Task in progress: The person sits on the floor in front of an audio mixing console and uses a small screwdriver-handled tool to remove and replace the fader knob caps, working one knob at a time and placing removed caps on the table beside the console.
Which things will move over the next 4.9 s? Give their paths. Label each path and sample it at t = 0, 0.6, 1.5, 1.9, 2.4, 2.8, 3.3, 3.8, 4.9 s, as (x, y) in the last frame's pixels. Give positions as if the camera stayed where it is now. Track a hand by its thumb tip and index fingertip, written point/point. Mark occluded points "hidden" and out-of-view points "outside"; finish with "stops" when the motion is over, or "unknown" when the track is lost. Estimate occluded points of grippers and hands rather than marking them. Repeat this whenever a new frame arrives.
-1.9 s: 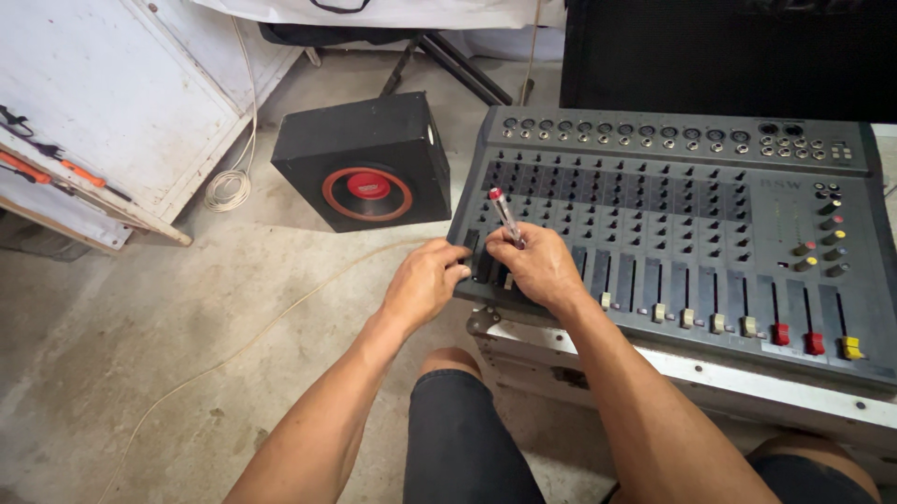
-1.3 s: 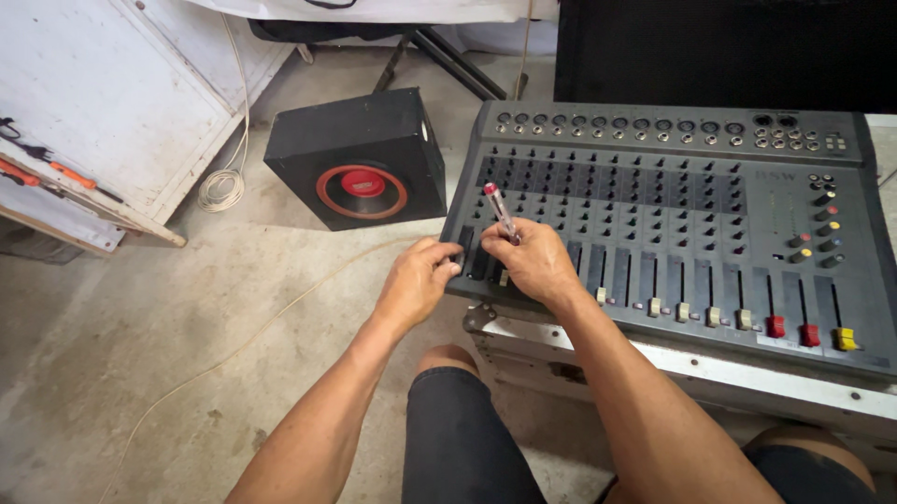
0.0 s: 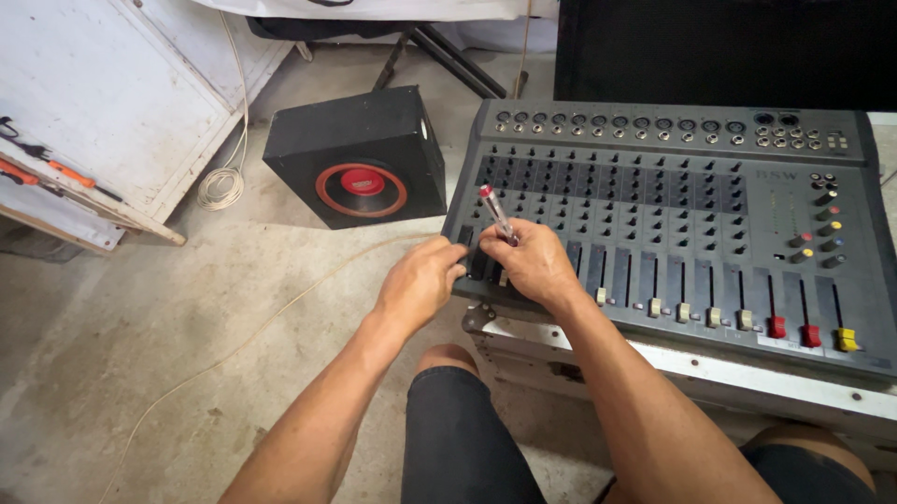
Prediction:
clear screwdriver with red end cap: (500, 218) (519, 203) (617, 251) (648, 297) (777, 378) outside outside outside (788, 469)
left hand: (461, 272)/(465, 252) (454, 270)/(458, 242) (456, 271)/(458, 257) (462, 264)/(461, 247) (596, 327)/(598, 305) (779, 422)/(785, 405) outside outside (642, 386)/(636, 382)
right hand: (488, 244)/(488, 246) (498, 229)/(496, 229) (572, 260)/(567, 261) (615, 297)/(599, 295) (756, 354)/(722, 342) outside/(892, 406) outside outside (765, 429)/(783, 417)

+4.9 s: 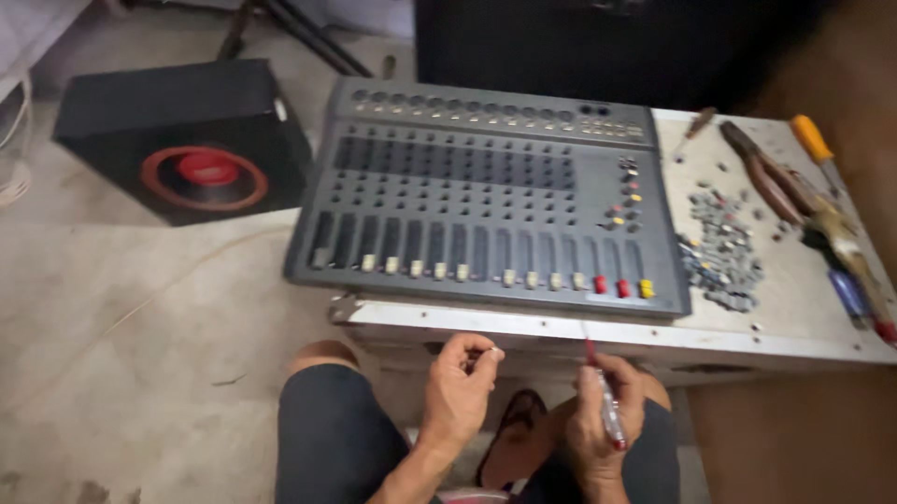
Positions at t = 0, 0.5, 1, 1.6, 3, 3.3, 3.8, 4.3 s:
clear screwdriver with red end cap: (605, 399) (499, 396) (507, 418) (519, 443) (523, 434) stops
small white cap: (496, 351) (435, 331) (429, 340) (451, 352) (448, 362) (443, 360) (446, 364) (450, 362)
left hand: (498, 352)/(494, 350) (426, 337)/(430, 324) (421, 344)/(428, 330) (439, 357)/(448, 345) (438, 360)/(446, 354) (433, 360)/(441, 352) (436, 361)/(443, 356) (442, 363)/(449, 350)
right hand: (589, 370)/(600, 359) (476, 382)/(486, 362) (481, 407)/(483, 376) (476, 402)/(484, 383) (478, 392)/(481, 382) (483, 394)/(484, 378) (480, 395)/(482, 383) (477, 393)/(478, 383)

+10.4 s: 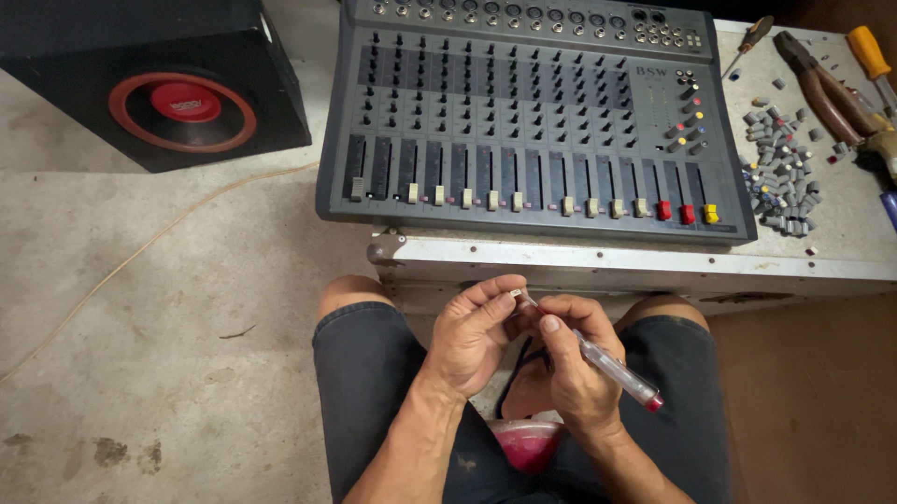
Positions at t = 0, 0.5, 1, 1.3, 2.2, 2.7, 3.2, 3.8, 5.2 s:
clear screwdriver with red end cap: (597, 356) (597, 357) (598, 356) (604, 351) (592, 342) (591, 328) (597, 338) (591, 330) (585, 336)
small white cap: (516, 293) (517, 293) (521, 294) (520, 295) (515, 292) (511, 296) (504, 299) (501, 299) (496, 295)
left hand: (504, 297)/(517, 283) (505, 297)/(513, 282) (511, 297)/(520, 286) (512, 297)/(524, 288) (506, 297)/(514, 282) (503, 298)/(512, 292) (493, 294)/(502, 300) (493, 305)/(497, 296) (488, 303)/(498, 290)

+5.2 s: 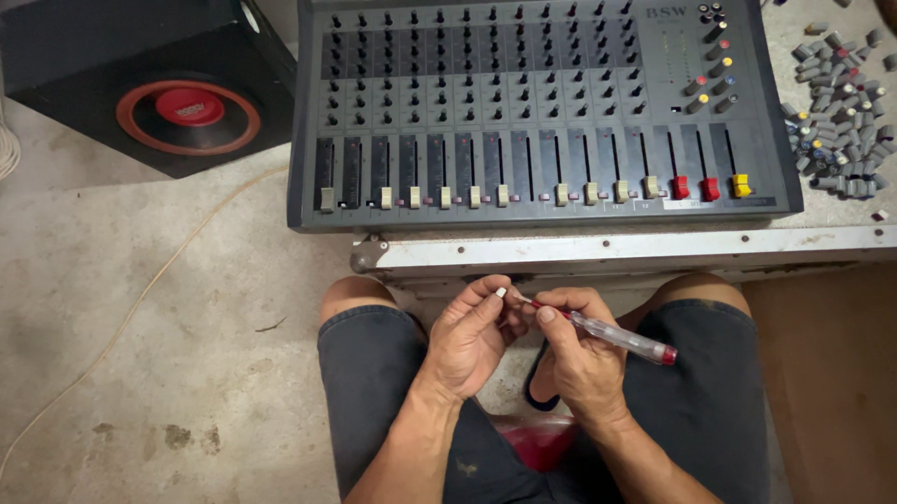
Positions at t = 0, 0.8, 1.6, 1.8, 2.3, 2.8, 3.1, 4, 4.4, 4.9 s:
clear screwdriver with red end cap: (600, 329) (593, 325) (598, 321) (595, 323) (592, 323) (594, 319) (589, 321) (605, 303) (603, 304) (597, 304)
right hand: (544, 311)/(544, 300) (542, 310)/(541, 299) (547, 304)/(546, 294) (544, 309)/(543, 298) (540, 311)/(539, 300) (542, 309)/(541, 299) (539, 309)/(537, 302) (563, 296)/(558, 290) (558, 296)/(554, 290) (556, 299)/(552, 291)

